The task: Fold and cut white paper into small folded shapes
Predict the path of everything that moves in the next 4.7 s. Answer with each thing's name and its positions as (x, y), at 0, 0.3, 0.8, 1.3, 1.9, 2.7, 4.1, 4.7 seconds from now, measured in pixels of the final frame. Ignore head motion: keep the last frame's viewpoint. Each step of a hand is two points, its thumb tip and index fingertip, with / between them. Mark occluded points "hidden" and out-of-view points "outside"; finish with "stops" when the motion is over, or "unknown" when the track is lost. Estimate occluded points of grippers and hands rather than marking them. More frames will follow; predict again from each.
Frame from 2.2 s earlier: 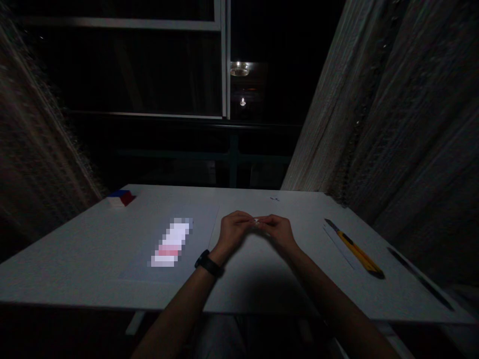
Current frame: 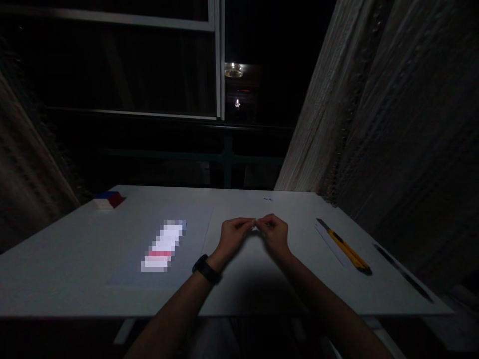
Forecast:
left hand: (256, 223)/(256, 222) (255, 223)/(256, 222) (251, 218)/(251, 221) (249, 220)/(248, 225) (252, 221)/(248, 223) (249, 220)/(248, 229) stops
right hand: (257, 221)/(259, 224) (256, 221)/(258, 218) (256, 218)/(256, 218) (253, 221)/(253, 223) (253, 222)/(255, 221) (250, 224)/(252, 224) (249, 226)/(248, 227) (248, 226)/(251, 232)

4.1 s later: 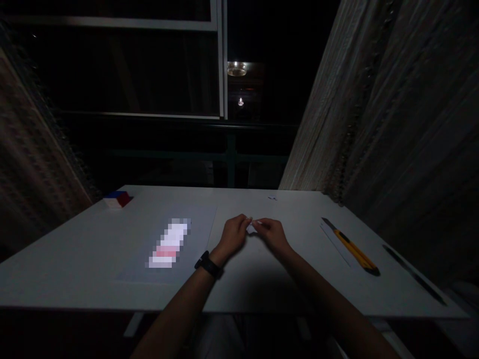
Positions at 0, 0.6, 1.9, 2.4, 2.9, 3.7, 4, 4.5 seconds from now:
left hand: (251, 219)/(249, 229) (250, 220)/(250, 226) (257, 223)/(257, 229) (250, 216)/(251, 229) (252, 218)/(251, 222) (255, 226)/(255, 229) stops
right hand: (253, 225)/(252, 226) (252, 225)/(255, 230) (255, 226)/(258, 231) (257, 226)/(251, 223) (256, 220)/(256, 221) (259, 219)/(260, 222) stops

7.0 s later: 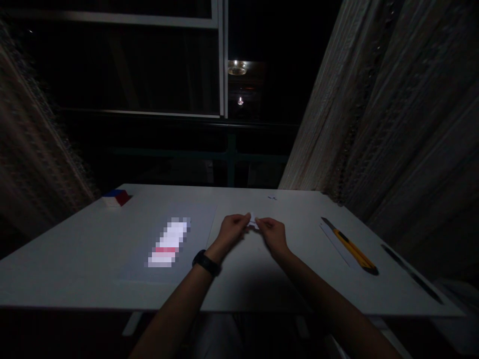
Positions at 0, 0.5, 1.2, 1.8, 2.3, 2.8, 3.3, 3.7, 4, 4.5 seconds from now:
left hand: (250, 216)/(251, 225) (251, 219)/(249, 226) (255, 224)/(251, 226) (254, 226)/(251, 223) (251, 228)/(251, 222) stops
right hand: (255, 219)/(255, 223) (251, 225)/(252, 226) (256, 223)/(257, 228) (256, 226)/(256, 225) (257, 227)/(256, 226) stops

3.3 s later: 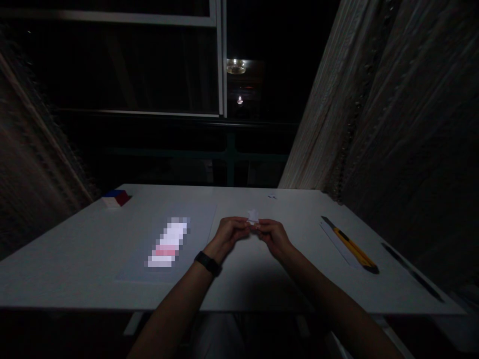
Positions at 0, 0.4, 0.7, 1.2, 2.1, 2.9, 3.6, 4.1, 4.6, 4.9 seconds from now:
small folded white paper: (253, 217) (254, 217) (253, 218) (255, 219) (255, 219) (259, 227) (259, 233) (261, 222) (259, 225) (258, 227)
left hand: (248, 227)/(249, 220) (250, 226)/(250, 221) (248, 226)/(249, 219) (249, 227)/(249, 221) (249, 225)/(248, 218) (252, 230)/(255, 228) (256, 233)/(249, 223) (257, 223)/(253, 225) (255, 222)/(253, 227) (255, 223)/(253, 230)
right hand: (256, 228)/(256, 222) (257, 228)/(257, 222) (258, 228)/(258, 220) (259, 227)/(262, 221) (260, 226)/(262, 220) (261, 217)/(259, 224) (256, 232)/(257, 228) (259, 225)/(260, 219) (256, 228)/(257, 222) (255, 230)/(255, 224)

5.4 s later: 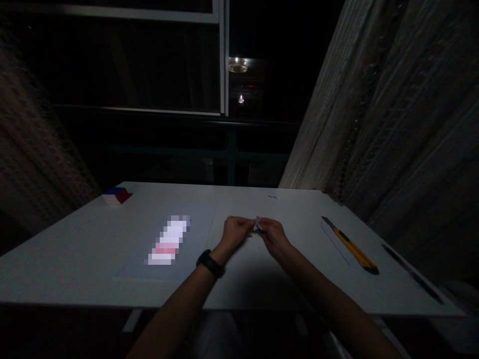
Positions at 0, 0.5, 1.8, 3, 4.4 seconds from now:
left hand: (256, 221)/(255, 226) (260, 224)/(260, 225) (249, 214)/(252, 216) (258, 217)/(259, 215) (252, 220)/(255, 212)

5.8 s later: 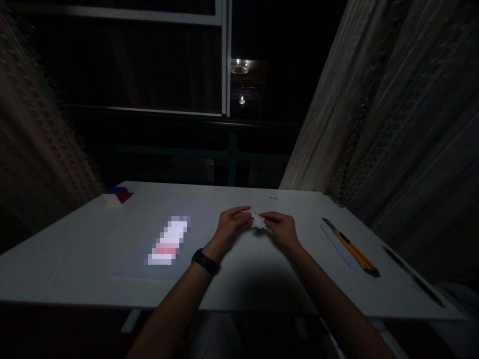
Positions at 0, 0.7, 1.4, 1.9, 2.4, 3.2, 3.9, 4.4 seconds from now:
small folded white paper: (257, 220) (258, 226) (260, 224) (258, 223) (254, 221) (254, 218) (247, 221) (254, 226)
left hand: (252, 217)/(251, 210) (256, 219)/(255, 224) (255, 226)/(257, 216) (260, 229)/(255, 222) (258, 226)/(252, 219) (255, 227)/(251, 217) (248, 227)/(247, 218) (252, 227)/(253, 217)
right hand: (263, 221)/(259, 217) (260, 225)/(259, 222) (265, 227)/(262, 220) (258, 231)/(260, 221) (256, 231)/(258, 222) (258, 224)/(257, 225) (253, 229)/(248, 223) (257, 222)/(256, 218)

